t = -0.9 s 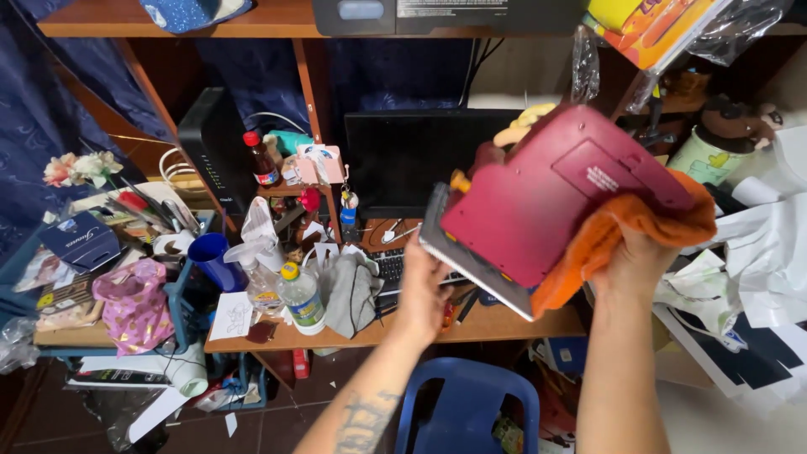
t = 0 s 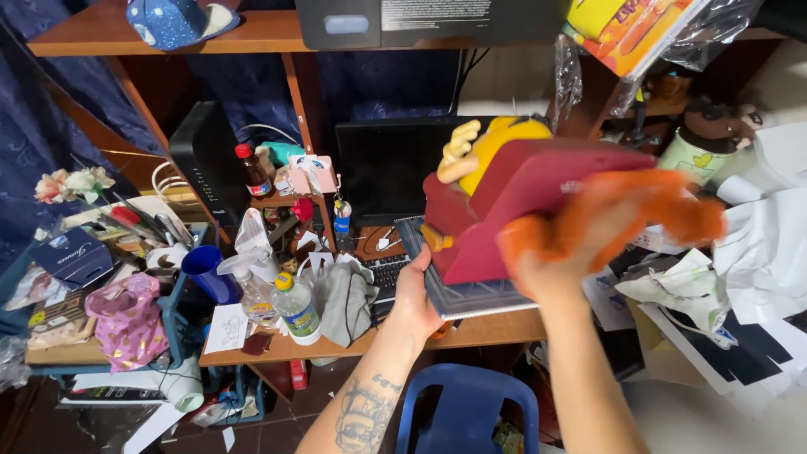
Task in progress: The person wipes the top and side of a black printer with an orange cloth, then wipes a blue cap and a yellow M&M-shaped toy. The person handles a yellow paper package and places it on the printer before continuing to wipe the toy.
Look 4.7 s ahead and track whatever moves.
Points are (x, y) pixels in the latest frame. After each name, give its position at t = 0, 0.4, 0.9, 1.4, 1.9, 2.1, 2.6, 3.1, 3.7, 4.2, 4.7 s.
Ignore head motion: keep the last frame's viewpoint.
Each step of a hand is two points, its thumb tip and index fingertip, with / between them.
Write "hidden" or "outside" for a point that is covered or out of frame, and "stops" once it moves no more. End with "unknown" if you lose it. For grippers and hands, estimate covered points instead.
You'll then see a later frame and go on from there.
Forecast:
yellow M&M toy in red recliner: (511, 208) (501, 215) (496, 206) (529, 191) (502, 203) (499, 215) (510, 217) (520, 219) (525, 224) (547, 204) (593, 192)
orange cloth: (612, 221) (626, 194) (581, 215) (532, 251) (560, 297) (500, 301) (516, 321) (495, 318) (548, 302) (521, 328) (520, 312)
left hand: (431, 244)/(455, 245) (436, 241)/(463, 241) (441, 241)/(469, 244) (445, 230)/(471, 228) (428, 243)/(454, 232) (420, 244)/(449, 235) (428, 245)/(455, 241) (443, 247)/(463, 245) (437, 240)/(468, 241) (412, 219)/(467, 221) (495, 304)/(494, 271)
right hand: (535, 220)/(617, 188) (551, 220)/(594, 153) (512, 219)/(563, 168) (490, 261)/(513, 240) (558, 270)/(549, 260) (499, 303)/(497, 284) (513, 309)/(527, 282) (455, 338)/(472, 315) (544, 295)/(550, 284) (539, 287)/(534, 277) (548, 279)/(549, 267)

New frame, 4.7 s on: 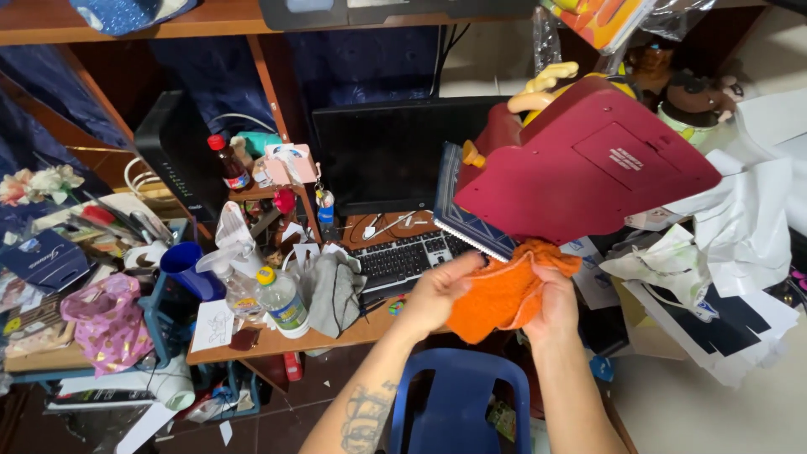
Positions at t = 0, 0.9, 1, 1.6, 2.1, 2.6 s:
yellow M&M toy in red recliner: (574, 170) (514, 189) (560, 168) (504, 173) (509, 181) (533, 185)
orange cloth: (504, 294) (572, 227) (515, 207) (560, 308) (504, 334) (540, 323)
left hand: (478, 288)/(476, 254) (470, 270)/(462, 249) (476, 273)/(469, 251) (448, 250)/(439, 237) (448, 251)/(446, 245) (468, 235)/(482, 234)
right hand: (531, 260)/(532, 248) (541, 218)/(573, 195) (509, 231)/(503, 195) (554, 309)/(526, 291) (518, 311)/(523, 301) (540, 298)/(550, 292)

